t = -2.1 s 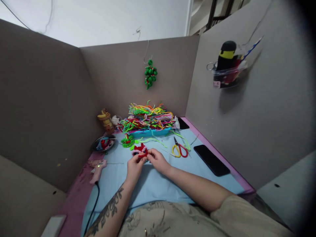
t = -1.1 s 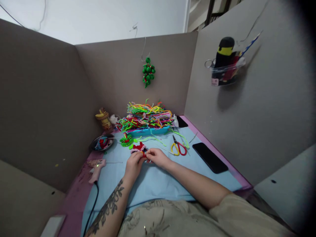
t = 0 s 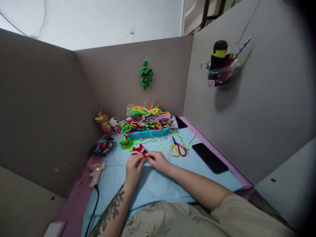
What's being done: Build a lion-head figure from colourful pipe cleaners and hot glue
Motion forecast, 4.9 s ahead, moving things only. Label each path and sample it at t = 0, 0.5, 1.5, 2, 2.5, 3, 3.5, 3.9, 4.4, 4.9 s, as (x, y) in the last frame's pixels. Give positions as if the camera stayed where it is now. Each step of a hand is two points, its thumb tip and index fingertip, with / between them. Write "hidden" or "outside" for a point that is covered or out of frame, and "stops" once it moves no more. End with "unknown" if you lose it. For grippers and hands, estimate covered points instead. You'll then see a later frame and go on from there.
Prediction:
short red pipe cleaner: (145, 157) (146, 158) (146, 158) (146, 156) (146, 158) (144, 165) (146, 160) stops
right hand: (146, 159)/(143, 158) (147, 160)/(146, 163) (145, 157)/(147, 161) (146, 157)/(148, 160) (148, 159)/(148, 161) (148, 163)/(145, 165) (145, 158)/(146, 163) (145, 161)/(146, 164) (147, 161)/(145, 164) (146, 161)/(145, 161)

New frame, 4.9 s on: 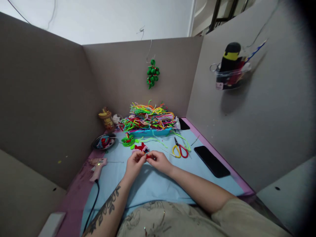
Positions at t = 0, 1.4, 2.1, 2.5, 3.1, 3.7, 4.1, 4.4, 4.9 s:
left hand: (146, 156)/(144, 156) (145, 155)/(144, 155) (143, 154)/(145, 150) (146, 159)/(149, 157) (147, 157)/(148, 157) (145, 152)/(146, 155) stops
right hand: (147, 159)/(146, 159) (147, 157)/(146, 157) (149, 155)/(149, 156) (149, 156)/(150, 159) (148, 151)/(149, 154) (148, 154)/(145, 155) (149, 154)/(145, 154) (149, 155)/(145, 154) (149, 157)/(146, 150)

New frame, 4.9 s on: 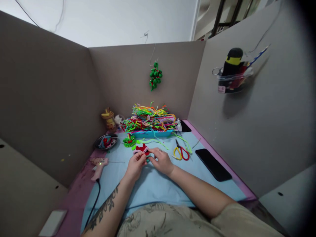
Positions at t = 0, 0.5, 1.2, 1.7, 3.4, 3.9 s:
short red pipe cleaner: (148, 154) (148, 155) (150, 158) (152, 158) (155, 153) (156, 150)
pink hot glue gun: (99, 166) (99, 166) (99, 166) (99, 166) (100, 156) (134, 160)
left hand: (147, 155)/(146, 155) (147, 157)/(147, 156) (151, 160)/(150, 163) (154, 161)/(154, 163) (106, 159)/(107, 157) (139, 168)/(137, 159)
right hand: (150, 157)/(147, 151) (149, 156)/(149, 158) (150, 156)/(149, 156) (152, 152)/(151, 154) (157, 149)/(156, 151) (158, 147)/(158, 148)

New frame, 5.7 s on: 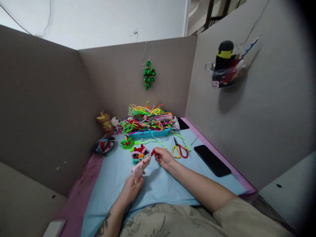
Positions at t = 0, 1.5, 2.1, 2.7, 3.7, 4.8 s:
short red pipe cleaner: (153, 153) (154, 149) (142, 145) (140, 148) (137, 150) (138, 152)
pink hot glue gun: (140, 168) (92, 172) (89, 179) stops
left hand: (144, 176)/(144, 170) (89, 177)/(90, 177) (123, 151)/(126, 147) (131, 154)/(131, 150) (139, 160)/(136, 150) (133, 155)/(134, 150)
right hand: (155, 150)/(155, 151) (156, 147)/(157, 148) (144, 142)/(143, 144) (141, 145)/(139, 148) (140, 148)/(137, 149) (140, 149)/(139, 151)

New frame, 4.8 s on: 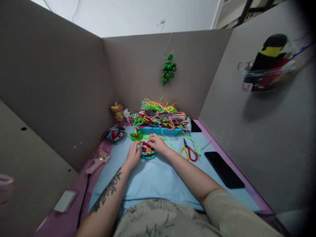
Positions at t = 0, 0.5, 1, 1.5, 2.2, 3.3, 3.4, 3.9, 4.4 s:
left hand: (141, 147)/(142, 142) (141, 147)/(142, 143) (140, 147)/(141, 142) (140, 146)/(141, 142) (140, 147)/(141, 142) (140, 147)/(141, 142) (140, 147)/(141, 142) (138, 146)/(135, 141) (140, 146)/(137, 142)
right hand: (148, 142)/(147, 144) (148, 143)/(147, 145) (159, 130)/(153, 132) (148, 142)/(147, 142) (148, 142)/(147, 143) (149, 142)/(148, 142) (149, 142)/(147, 142) (157, 145)/(156, 137) (152, 155)/(154, 138)

